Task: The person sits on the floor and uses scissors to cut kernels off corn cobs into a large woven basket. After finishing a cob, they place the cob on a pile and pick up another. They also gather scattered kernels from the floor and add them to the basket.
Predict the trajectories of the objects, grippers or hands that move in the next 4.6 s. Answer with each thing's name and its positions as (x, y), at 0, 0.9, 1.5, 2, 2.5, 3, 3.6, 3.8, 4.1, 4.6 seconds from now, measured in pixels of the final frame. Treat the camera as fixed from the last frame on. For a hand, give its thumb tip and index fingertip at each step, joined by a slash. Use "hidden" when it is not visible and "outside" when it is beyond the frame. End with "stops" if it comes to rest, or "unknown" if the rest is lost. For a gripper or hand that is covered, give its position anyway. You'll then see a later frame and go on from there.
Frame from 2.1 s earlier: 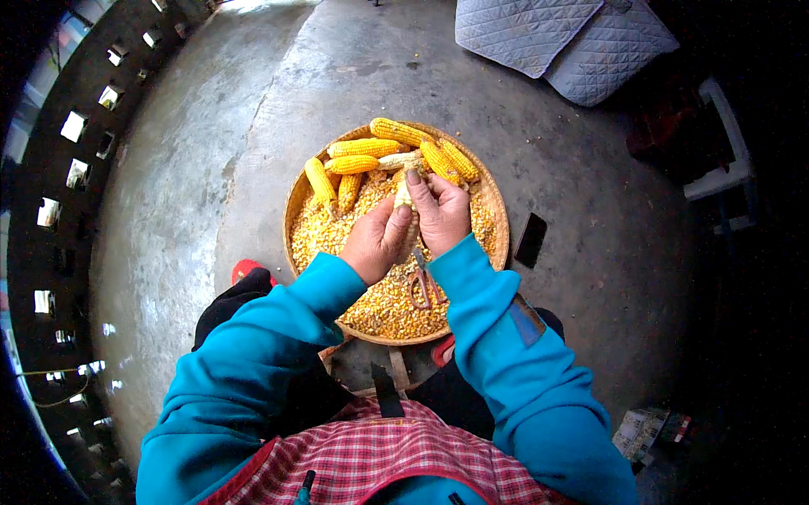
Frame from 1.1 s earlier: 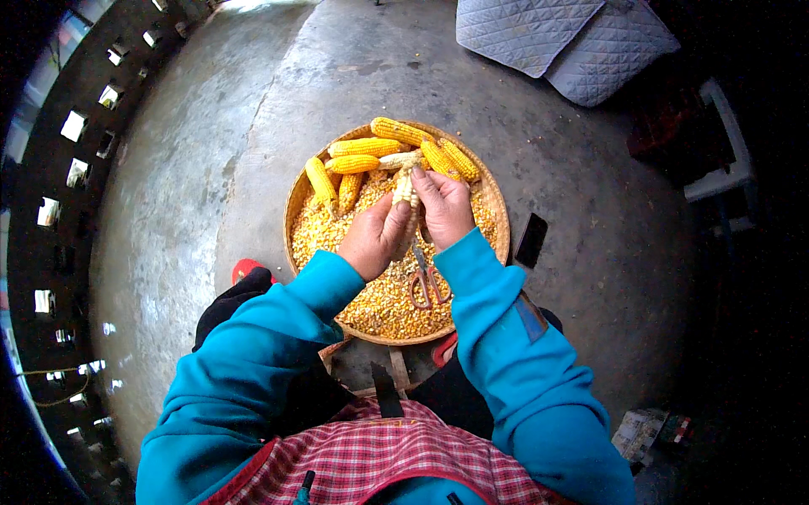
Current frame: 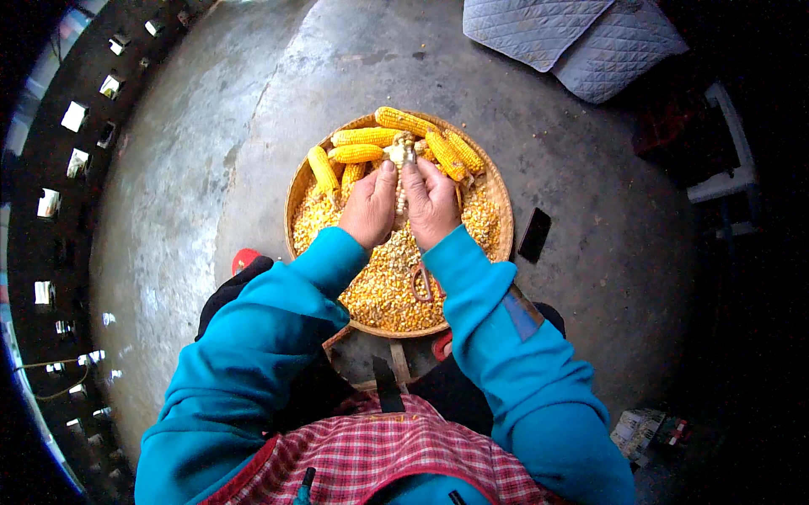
pale, partly shelled corn cob: (401, 177) (400, 171) (396, 172) (396, 171) (401, 164) (410, 161) (411, 172) (413, 173) stops
left hand: (389, 165)/(405, 184) (386, 149)/(409, 171) (381, 152)/(408, 171) (378, 154)/(407, 171) (381, 151)/(411, 174) (396, 156)/(419, 164) (395, 152)/(420, 171) (400, 156)/(424, 171) (398, 159)/(420, 169) (403, 165)/(419, 171)
right hand: (406, 165)/(401, 173) (410, 164)/(410, 145) (407, 166)/(406, 141) (417, 178)/(404, 148) (406, 171)/(413, 139) (411, 158)/(425, 130) (434, 141)/(427, 129) (427, 145)/(423, 136) (429, 152)/(418, 145) (434, 147)/(416, 160)

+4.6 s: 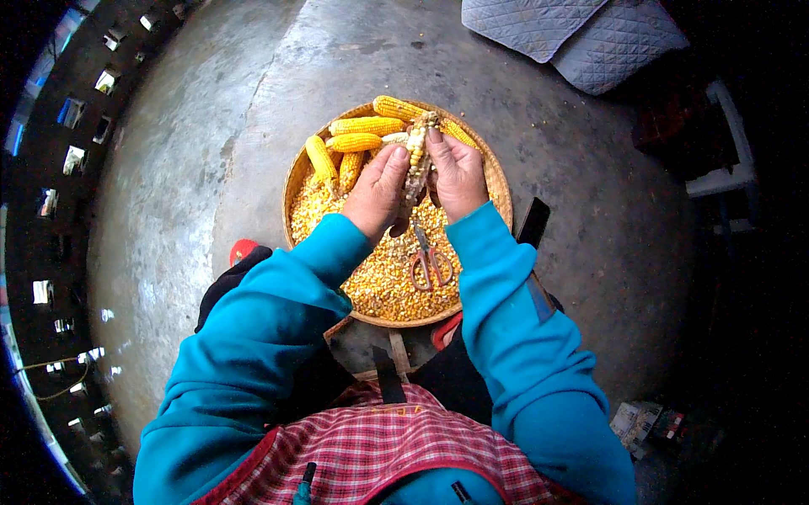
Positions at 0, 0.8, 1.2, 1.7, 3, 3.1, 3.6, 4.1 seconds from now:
left hand: (401, 151)/(418, 158) (410, 156)/(417, 153) (409, 155)/(412, 149) (410, 160)/(411, 151) (423, 188)/(421, 164) (423, 186)/(421, 158) (429, 200)/(428, 176) (429, 212)/(428, 172)
right hand: (432, 133)/(414, 147) (433, 130)/(418, 145) (435, 131)/(421, 152) (432, 134)/(424, 154) (426, 154)/(411, 146) (425, 151)/(408, 144) (417, 164)/(400, 147) (414, 167)/(401, 142)

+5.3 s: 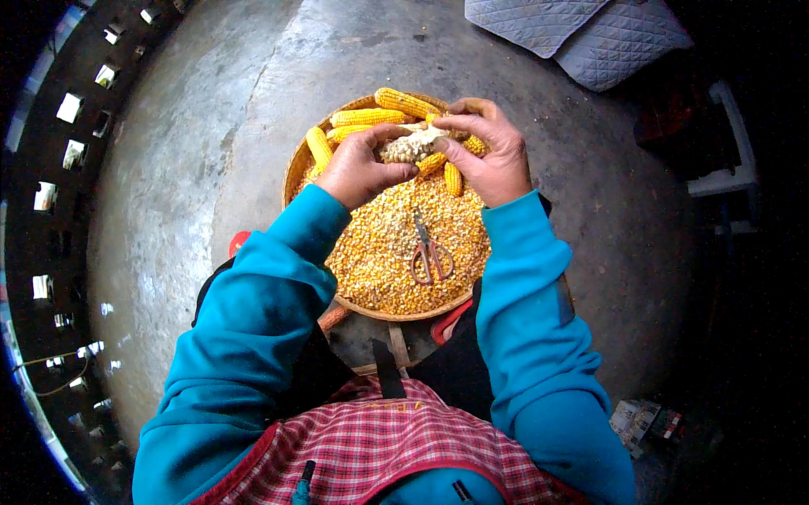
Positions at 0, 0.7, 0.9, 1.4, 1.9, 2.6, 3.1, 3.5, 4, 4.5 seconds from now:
pale, partly shelled corn cob: (412, 146) (410, 160) (407, 161) (404, 160) (400, 151) (248, 134) (331, 145) (398, 200) (394, 174) (407, 192)
left hand: (415, 175)/(412, 140) (410, 179)/(415, 148) (410, 177)/(415, 153) (410, 177)/(410, 154) (383, 175)/(386, 146) (246, 163)/(237, 137) (317, 176)/(305, 143) (377, 214)/(369, 177) (404, 182)/(403, 175) (417, 206)/(424, 184)
right hand: (445, 146)/(443, 124) (429, 165)/(427, 154) (431, 163)/(432, 155) (424, 164)/(431, 158) (437, 155)/(441, 150) outside (442, 155)/(430, 138) (425, 214)/(425, 171) (409, 215)/(420, 195) (433, 186)/(430, 183)

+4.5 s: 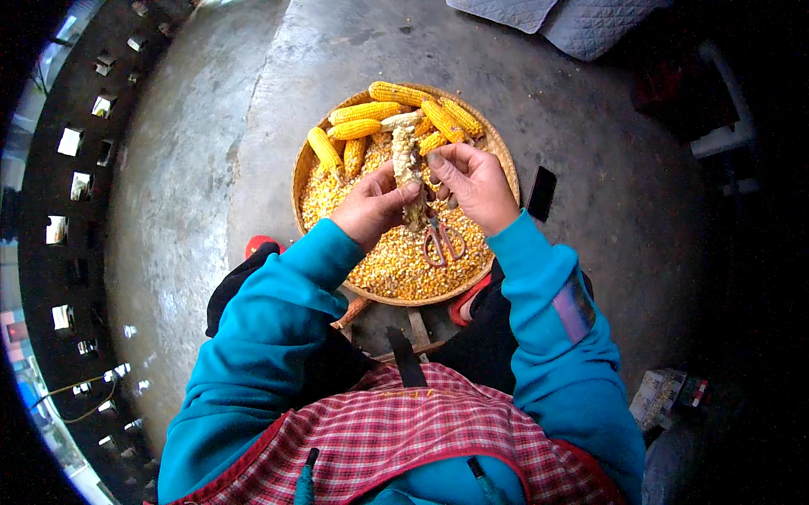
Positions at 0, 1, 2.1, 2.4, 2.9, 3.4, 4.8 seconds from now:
pale, partly shelled corn cob: (407, 174) (410, 163) (411, 160) (403, 164) (413, 159) (413, 159) (420, 177)
left hand: (417, 185)/(422, 165) (409, 162)/(404, 169) (408, 163)/(404, 159) (412, 167)/(401, 160) (407, 174)/(402, 158) (396, 156)/(404, 149) (418, 179)/(427, 174)
right hand: (430, 164)/(428, 163) (425, 195)/(411, 168) (424, 185)/(408, 179) (417, 187)/(403, 177) (426, 180)/(405, 170) (428, 183)/(408, 176) (443, 171)/(443, 179)

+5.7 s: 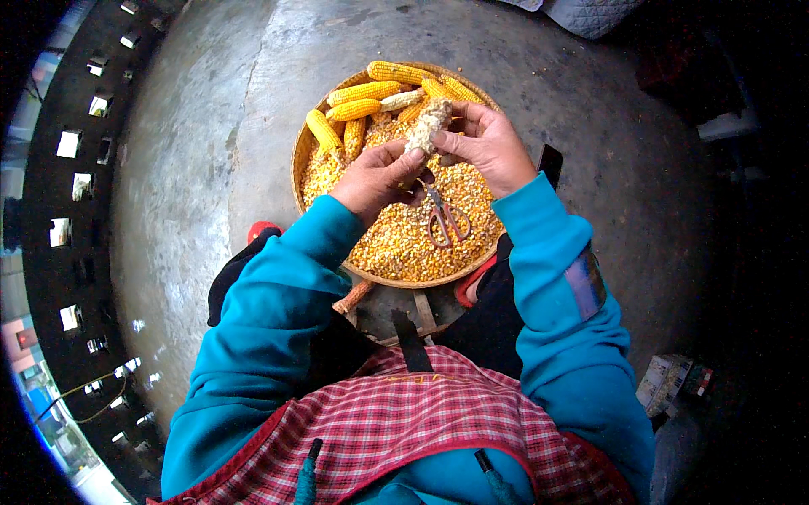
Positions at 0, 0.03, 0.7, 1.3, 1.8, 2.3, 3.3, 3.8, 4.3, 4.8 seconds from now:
pale, partly shelled corn cob: (423, 136) (423, 135) (415, 137) (413, 137) (364, 126) (379, 157) (287, 191) hidden hidden hidden
left hand: (415, 146)/(427, 150) (417, 148)/(427, 153) (395, 133)/(418, 153) (401, 145)/(417, 158) (347, 139)/(372, 144) (376, 185)/(373, 174) (271, 234)/(269, 207) (274, 427)/(269, 416) (307, 249)/(315, 209) (345, 236)/(371, 196)
right hand: (440, 130)/(439, 114) (441, 129)/(441, 114) (455, 119)/(454, 132) (419, 155)/(429, 149) (397, 163)/(397, 157) (387, 183)/(402, 181) (440, 181)/(444, 171) (453, 173)/(455, 162) (455, 172)/(459, 166) (471, 204)/(471, 200)

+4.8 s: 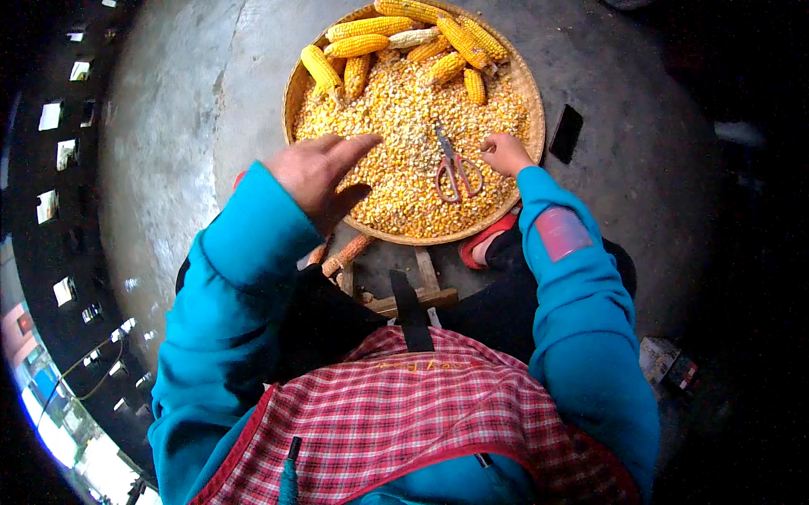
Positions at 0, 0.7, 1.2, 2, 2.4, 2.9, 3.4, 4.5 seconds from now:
left hand: (343, 195)/(377, 146) (218, 155)/(222, 138) (272, 185)/(278, 174) (286, 176)/(284, 172) (254, 199)/(255, 199) (288, 258)/(280, 254) (293, 258)/(287, 259) (278, 169)/(281, 171)
right hand: (484, 157)/(483, 152) (464, 171)/(463, 166) (437, 182)/(438, 180) (415, 170)/(417, 171) (421, 184)/(421, 183) (413, 198)/(411, 197) (409, 205)/(408, 205) (436, 184)/(433, 183)

